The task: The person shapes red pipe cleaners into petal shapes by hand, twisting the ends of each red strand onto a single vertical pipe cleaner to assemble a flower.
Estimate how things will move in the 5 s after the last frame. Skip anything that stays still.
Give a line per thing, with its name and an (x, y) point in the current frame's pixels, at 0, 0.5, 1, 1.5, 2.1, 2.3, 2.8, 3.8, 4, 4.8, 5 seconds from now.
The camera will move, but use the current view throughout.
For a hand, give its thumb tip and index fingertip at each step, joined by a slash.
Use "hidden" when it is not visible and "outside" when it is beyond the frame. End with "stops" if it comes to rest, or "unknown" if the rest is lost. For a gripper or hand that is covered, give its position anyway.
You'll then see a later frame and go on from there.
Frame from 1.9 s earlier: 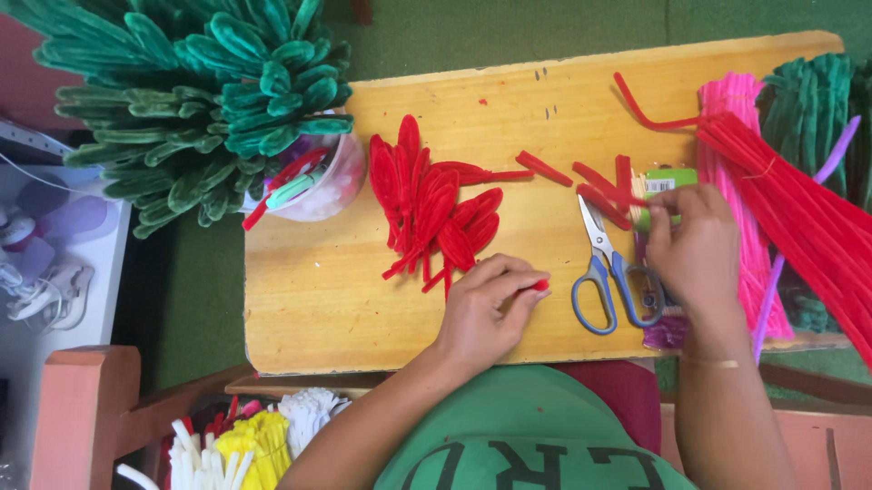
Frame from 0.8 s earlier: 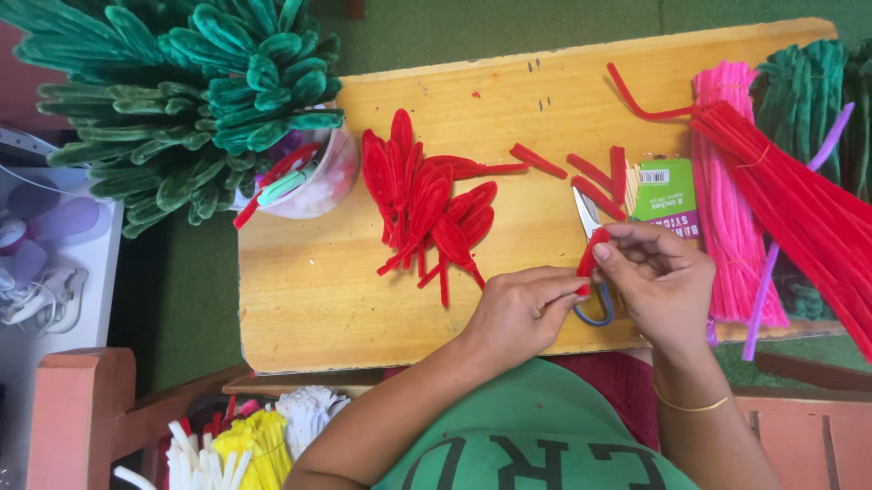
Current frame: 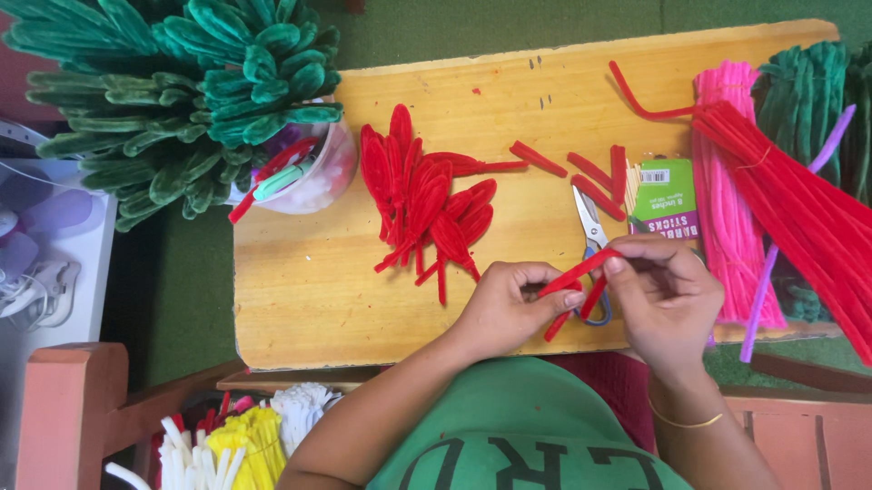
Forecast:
red pipe cleaner petal bunch: (561, 313) (550, 302) (532, 287) (566, 279) (562, 307) (566, 306) (570, 298) (531, 279) (532, 271) (560, 275) (560, 275)
short red pipe cleaner piece: (583, 271) (545, 288) hidden hidden hidden hidden hidden hidden hidden hidden hidden
short red pipe cleaner piece: (597, 197) (597, 197) (593, 195) (589, 256) (637, 251) (598, 256) (574, 271) hidden hidden hidden hidden
left hand: (581, 297)/(583, 296) (570, 297)/(572, 294) (542, 275)/(546, 277) (585, 280)/(592, 274) (583, 285)/(588, 283) (590, 291)/(595, 288) (587, 282)/(588, 286) (542, 256)/(544, 256) (540, 249)/(546, 239) (579, 248)/(580, 242) (579, 249)/(580, 244)
right hand: (609, 258)/(619, 247) (577, 289)/(566, 286) (613, 223)/(619, 215) (605, 252)/(605, 248) (662, 223)/(675, 214) (633, 229)/(644, 223) (587, 268)/(591, 255) (721, 201)/(731, 193) (775, 191)/(786, 183) (807, 224)/(799, 206) (796, 225)/(806, 208)

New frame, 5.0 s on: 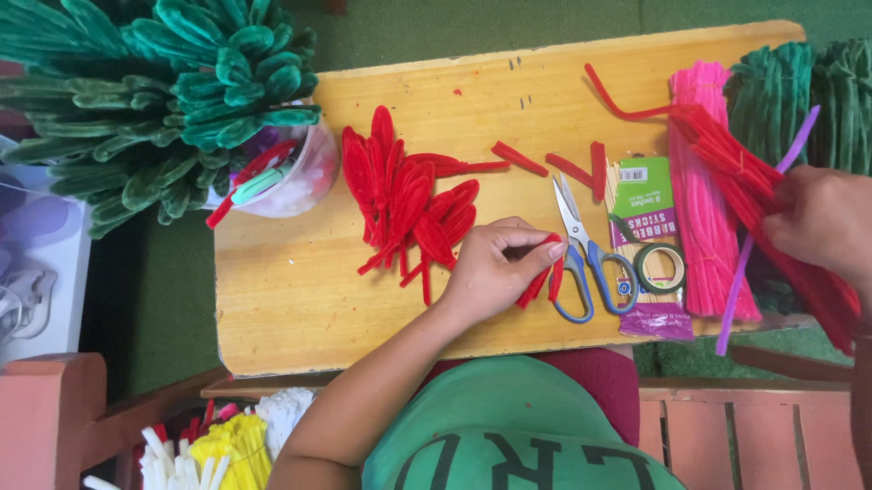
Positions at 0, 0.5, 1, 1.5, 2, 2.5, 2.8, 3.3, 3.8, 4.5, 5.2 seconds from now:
red pipe cleaner petal bunch: (544, 272) (536, 250) (539, 224) (534, 215) (532, 224) (456, 172) (522, 208) hidden hidden hidden (536, 296)
long red pipe cleaner: hidden hidden (801, 239) (573, 276) (565, 276) (537, 226) (562, 299) (551, 273) (591, 224) (628, 217) (624, 190)
left hand: (562, 246)/(563, 241) (549, 213)/(547, 202) (546, 189)/(539, 179) (532, 194)/(525, 179) (535, 200)/(524, 186) (457, 157)/(454, 138) (518, 211)/(528, 199) (544, 240)/(556, 230) (532, 239)/(553, 232) (533, 242)/(544, 226) (556, 268)/(568, 278)
right hand: (771, 218)/(781, 202) (814, 214)/(812, 207) (726, 309)/(723, 311) (580, 283)/(578, 293) (569, 281)/(568, 290) (650, 308)/(643, 288) (686, 271)/(699, 254) (563, 233)/(572, 200) (640, 198)/(649, 179) (734, 190)/(750, 185) (640, 203)/(624, 164)

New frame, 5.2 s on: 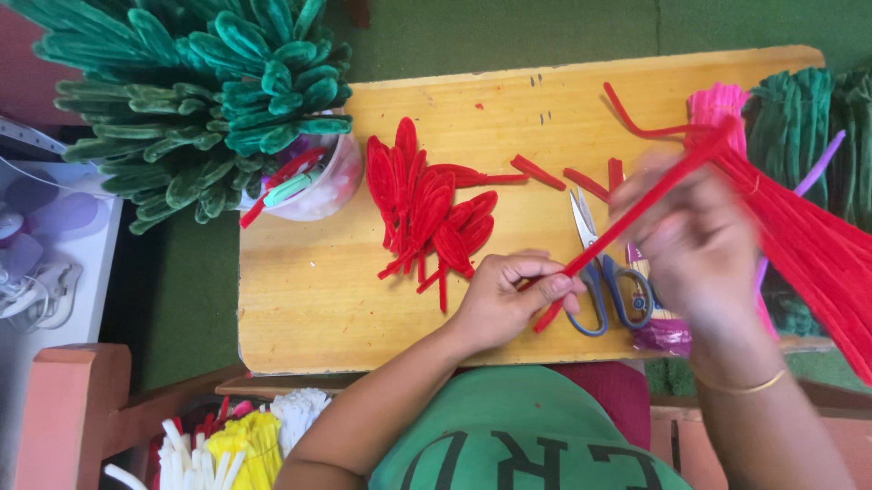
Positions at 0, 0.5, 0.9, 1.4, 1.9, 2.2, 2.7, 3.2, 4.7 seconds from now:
red pipe cleaner petal bunch: (550, 308) (539, 304) (534, 309) (524, 321) (520, 325) (547, 296) (538, 295) (557, 266) (552, 272)
long red pipe cleaner: (640, 208) (649, 219) (632, 244) (606, 293) (654, 333) (598, 245) (608, 349) (534, 200) hidden
left hand: (571, 281)/(582, 291) (561, 269)/(572, 272) (555, 269)/(565, 279) (553, 297)/(559, 316) (559, 310)/(565, 325) (559, 300)/(549, 309) (563, 305)/(562, 311) (555, 277)/(572, 264) (552, 286)/(545, 272)
right hand: (656, 222)/(641, 183) (576, 260)/(573, 257) (574, 279)/(572, 274) (577, 298)/(558, 284) (591, 304)/(568, 299) (571, 298)/(574, 300) (590, 289)/(574, 291) (576, 264)/(577, 272) (560, 271)/(560, 260)

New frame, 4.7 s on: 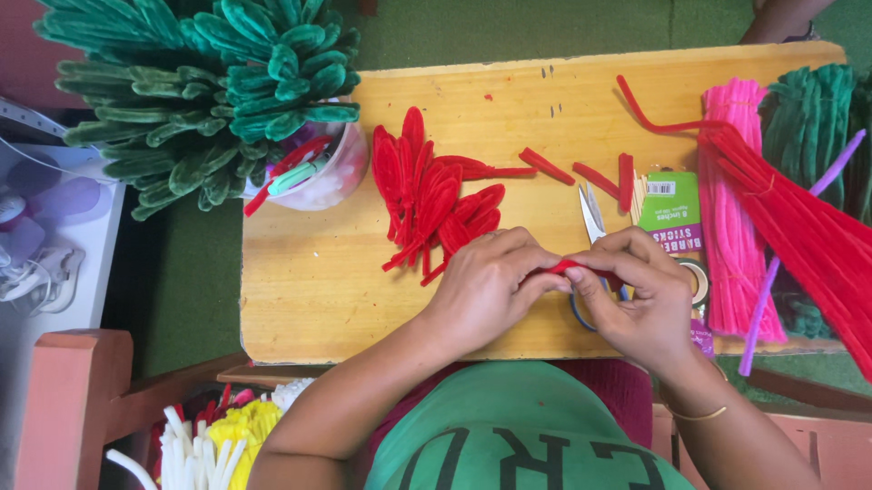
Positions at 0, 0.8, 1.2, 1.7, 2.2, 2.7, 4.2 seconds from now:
red pipe cleaner petal bunch: (561, 268) (553, 275) (562, 319) (550, 254) (541, 248) (536, 240) (549, 237)
left hand: (561, 282)/(554, 268) (563, 267)/(553, 250) (586, 295)/(577, 227) (572, 260)/(564, 224) (577, 263)/(561, 212) (572, 249)/(552, 197) (539, 256)/(535, 194)
right hand: (569, 267)/(569, 256) (605, 272)/(599, 248) (582, 271)/(567, 275) (590, 271)/(584, 254) (564, 278)/(574, 253) (553, 277)/(564, 254) (583, 268)/(591, 259)

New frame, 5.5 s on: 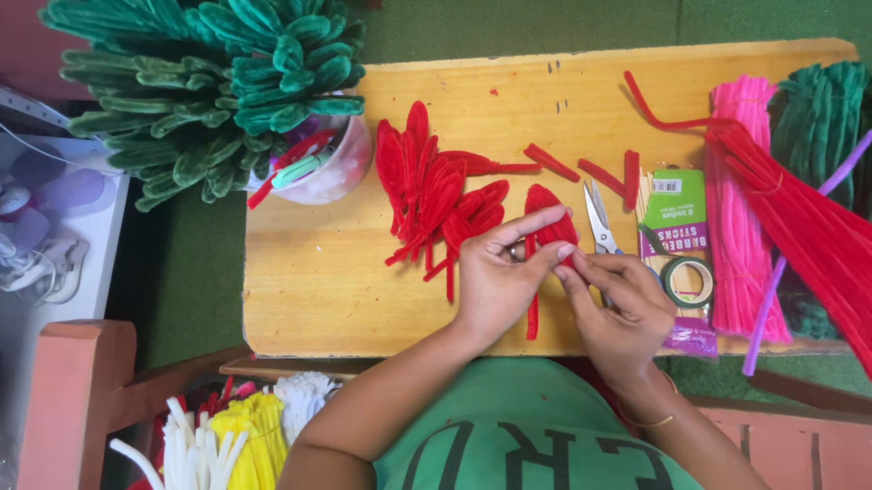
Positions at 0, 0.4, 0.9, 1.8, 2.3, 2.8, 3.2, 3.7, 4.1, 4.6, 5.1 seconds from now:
red pipe cleaner petal bunch: (549, 229) (557, 232) (551, 232) (549, 253) (554, 260) (535, 303) (544, 270) (535, 259) (534, 288) (516, 278) (548, 292)
left hand: (560, 249)/(550, 208) (560, 259)/(561, 208) (565, 254)/(555, 209) (492, 232)/(528, 223) (571, 274)/(573, 277) (554, 288)/(563, 295) (562, 273)/(563, 288) (540, 266)/(553, 273) (537, 292)/(544, 300) (535, 288)/(549, 287) (532, 297)/(515, 308)
right hand: (558, 267)/(575, 257) (574, 267)/(587, 258) (568, 270)/(581, 257) (588, 257)/(588, 246) (584, 263)/(578, 264) (572, 271)/(563, 282) (596, 268)/(612, 239) (588, 257)/(592, 246) (568, 303)/(562, 306) (553, 300)/(557, 299) (548, 280)/(545, 287)

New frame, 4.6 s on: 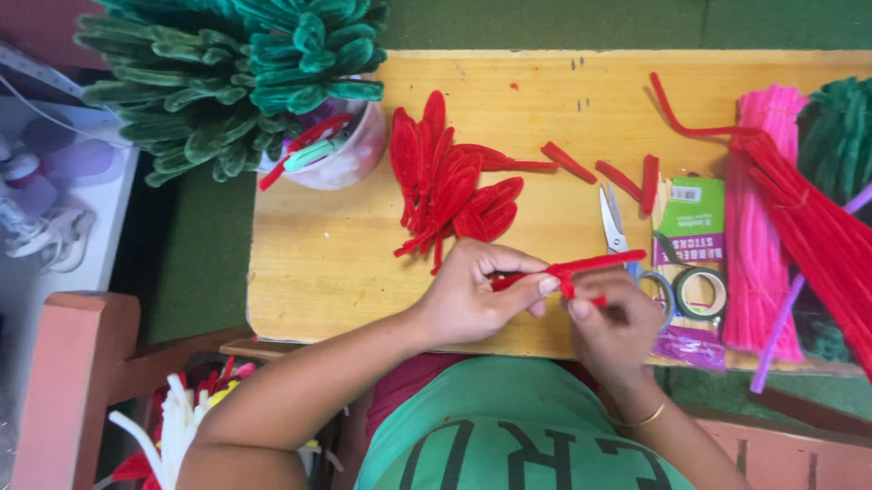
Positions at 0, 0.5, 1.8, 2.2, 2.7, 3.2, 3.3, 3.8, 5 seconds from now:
red pipe cleaner petal bunch: (531, 278) (564, 294) (564, 298) (550, 302) (570, 310) (526, 308) (525, 315) (552, 254) (518, 252)
left hand: (552, 289)/(567, 290) (548, 298)/(529, 308) (538, 306)/(522, 314) (568, 315)/(575, 318) (556, 309)/(534, 316) (568, 303)/(558, 320) (568, 313)/(557, 330) (545, 252)/(547, 241) (509, 238)/(508, 214)
right hand: (567, 303)/(571, 302) (564, 282)/(561, 288) (564, 310)/(564, 303) (544, 332)/(547, 315) (578, 307)/(575, 305) (578, 300)/(584, 287) (580, 307)/(581, 298) (595, 278)/(592, 283) (542, 278)/(542, 271)

